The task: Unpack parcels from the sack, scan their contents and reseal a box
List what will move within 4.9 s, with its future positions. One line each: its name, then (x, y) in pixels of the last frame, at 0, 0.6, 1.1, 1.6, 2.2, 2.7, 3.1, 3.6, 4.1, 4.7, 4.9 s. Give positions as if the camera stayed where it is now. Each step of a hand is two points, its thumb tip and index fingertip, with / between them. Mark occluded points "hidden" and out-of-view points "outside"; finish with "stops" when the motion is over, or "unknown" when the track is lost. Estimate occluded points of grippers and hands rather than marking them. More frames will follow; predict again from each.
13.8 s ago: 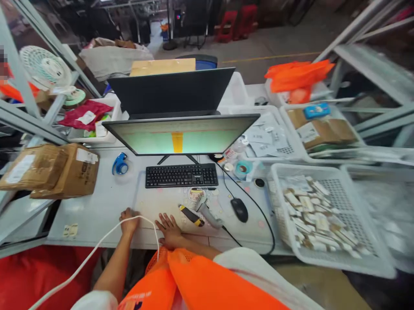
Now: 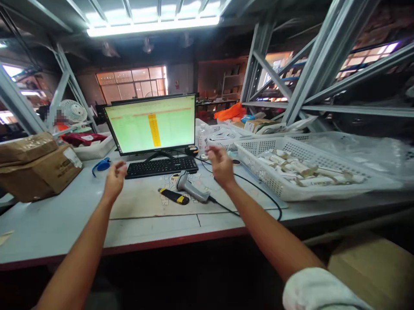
green woven sack: (47, 278) (47, 278) (47, 278) (47, 278) (47, 278) (47, 278) (47, 278) (47, 278) outside outside outside
left hand: (122, 167)/(120, 163) (135, 173)/(128, 171) (135, 176)/(130, 174) (135, 176)/(130, 175) (134, 176)/(129, 175) (135, 176)/(130, 174) (135, 176)/(130, 174) (123, 178)/(120, 174) outside outside outside
right hand: (204, 156)/(204, 153) (189, 169)/(192, 162) stops

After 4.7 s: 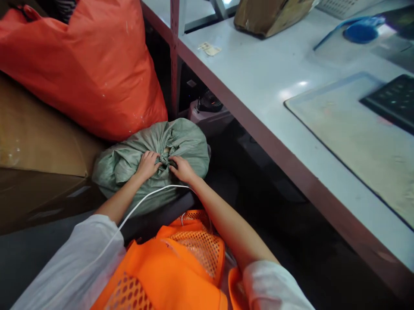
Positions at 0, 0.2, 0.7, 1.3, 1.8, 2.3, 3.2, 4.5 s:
green woven sack: (154, 161) (155, 160) (159, 158) (159, 156) (160, 152) (161, 152) stops
left hand: (161, 163)/(161, 159) (164, 163)/(164, 162) (164, 164)/(158, 164) (160, 167)/(157, 172) (163, 161)/(164, 159) (163, 161)/(162, 163) (162, 160)/(162, 163) (164, 168)/(162, 167)
right hand: (170, 166)/(168, 159) (167, 168)/(167, 160) (170, 176)/(169, 173) (163, 165)/(164, 161) (166, 166)/(166, 169) (167, 167)/(168, 169) (164, 165)/(165, 166) (169, 165)/(173, 170)

